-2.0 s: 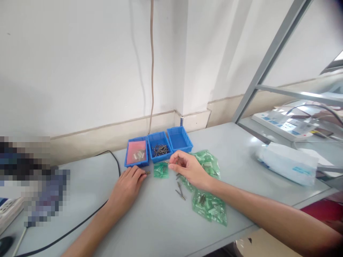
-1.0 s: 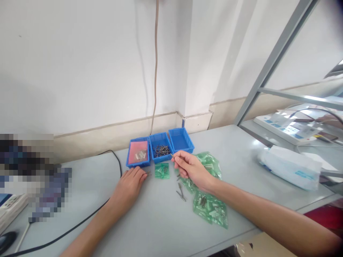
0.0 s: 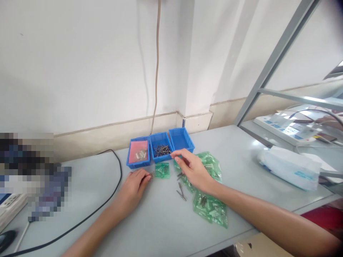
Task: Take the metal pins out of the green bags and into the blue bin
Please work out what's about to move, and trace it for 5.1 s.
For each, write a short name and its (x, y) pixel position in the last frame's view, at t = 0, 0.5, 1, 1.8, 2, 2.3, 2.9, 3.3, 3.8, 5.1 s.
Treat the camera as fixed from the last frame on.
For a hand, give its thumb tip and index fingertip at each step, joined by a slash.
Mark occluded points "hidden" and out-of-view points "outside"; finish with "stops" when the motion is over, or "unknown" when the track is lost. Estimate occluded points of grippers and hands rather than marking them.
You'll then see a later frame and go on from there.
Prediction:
metal pin: (171, 154) (161, 179) (158, 185) (145, 198) stops
metal pin: (152, 175) (155, 179) (158, 181) (154, 178) (153, 177) (153, 177) (153, 177) (152, 175) stops
metal pin: (181, 188) (181, 188) (180, 191) (176, 177) (178, 174) (176, 171) (176, 156) (172, 158) (177, 152) (171, 161)
left hand: (150, 176)/(149, 182) (152, 181)/(153, 182) (154, 184)/(155, 184) (151, 180)/(152, 180) (151, 179)/(150, 180) (150, 179)/(149, 181) (150, 178)/(149, 180) (149, 176)/(149, 177) stops
right hand: (177, 158)/(171, 156) (168, 180)/(166, 181) (175, 204)/(177, 195) (176, 179)/(175, 180) (179, 178)/(177, 176) (177, 174)/(179, 177) (179, 153)/(175, 156) (174, 158)/(171, 157) (177, 153)/(177, 155) (174, 162)/(168, 163)

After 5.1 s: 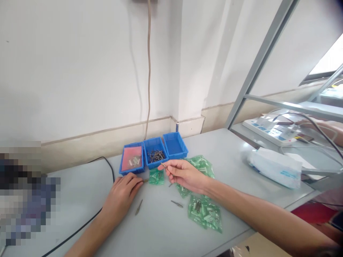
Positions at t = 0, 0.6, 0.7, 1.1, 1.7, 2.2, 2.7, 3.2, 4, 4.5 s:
metal pin: (164, 167) (164, 168) (164, 169) (166, 165) (169, 167) (169, 163) (164, 166) (168, 164) (165, 183) hidden
right hand: (168, 167)/(161, 169) (168, 167)/(170, 170) (168, 168)/(170, 171) (167, 166)/(168, 168) (169, 168)/(168, 168) (168, 165)/(168, 165) (167, 166)/(168, 167) (170, 161)/(170, 162) (168, 186)/(172, 187) (175, 203)/(175, 199)

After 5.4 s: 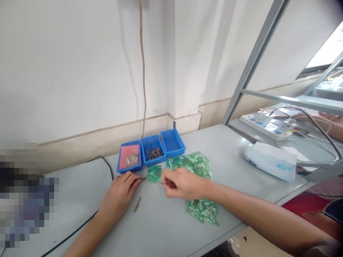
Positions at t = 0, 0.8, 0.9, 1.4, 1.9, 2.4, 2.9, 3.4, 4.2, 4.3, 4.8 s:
metal pin: (163, 183) (165, 177) (164, 177) (161, 173) (161, 170) (161, 166) (162, 162) (163, 159) stops
right hand: (169, 191)/(167, 187) (166, 183)/(168, 180) (166, 182)/(167, 179) (165, 176)/(168, 178) (163, 172)/(172, 174) (163, 166)/(162, 165) (165, 159)/(163, 162) (166, 159)/(164, 159) stops

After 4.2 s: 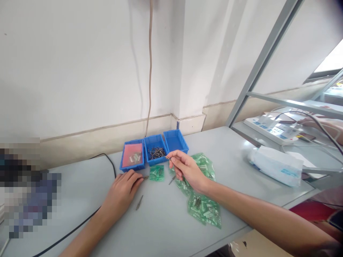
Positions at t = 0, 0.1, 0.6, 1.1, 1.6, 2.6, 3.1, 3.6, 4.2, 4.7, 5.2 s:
right hand: (171, 158)/(168, 158) (171, 158)/(168, 158) (171, 157)/(168, 158) (171, 157)/(168, 157) (169, 160)/(166, 156) (167, 164)/(166, 159) (166, 166)/(165, 162) (166, 165)/(165, 162) (166, 165)/(166, 163) (167, 161)/(169, 165) (168, 160)/(168, 163)

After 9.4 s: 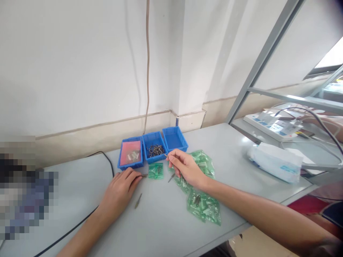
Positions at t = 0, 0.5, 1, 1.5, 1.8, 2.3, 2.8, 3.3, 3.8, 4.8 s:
right hand: (169, 155)/(169, 161) (167, 160)/(172, 163) (169, 163)/(172, 164) (169, 162)/(172, 165) (168, 162)/(171, 165) (167, 158)/(169, 165) stops

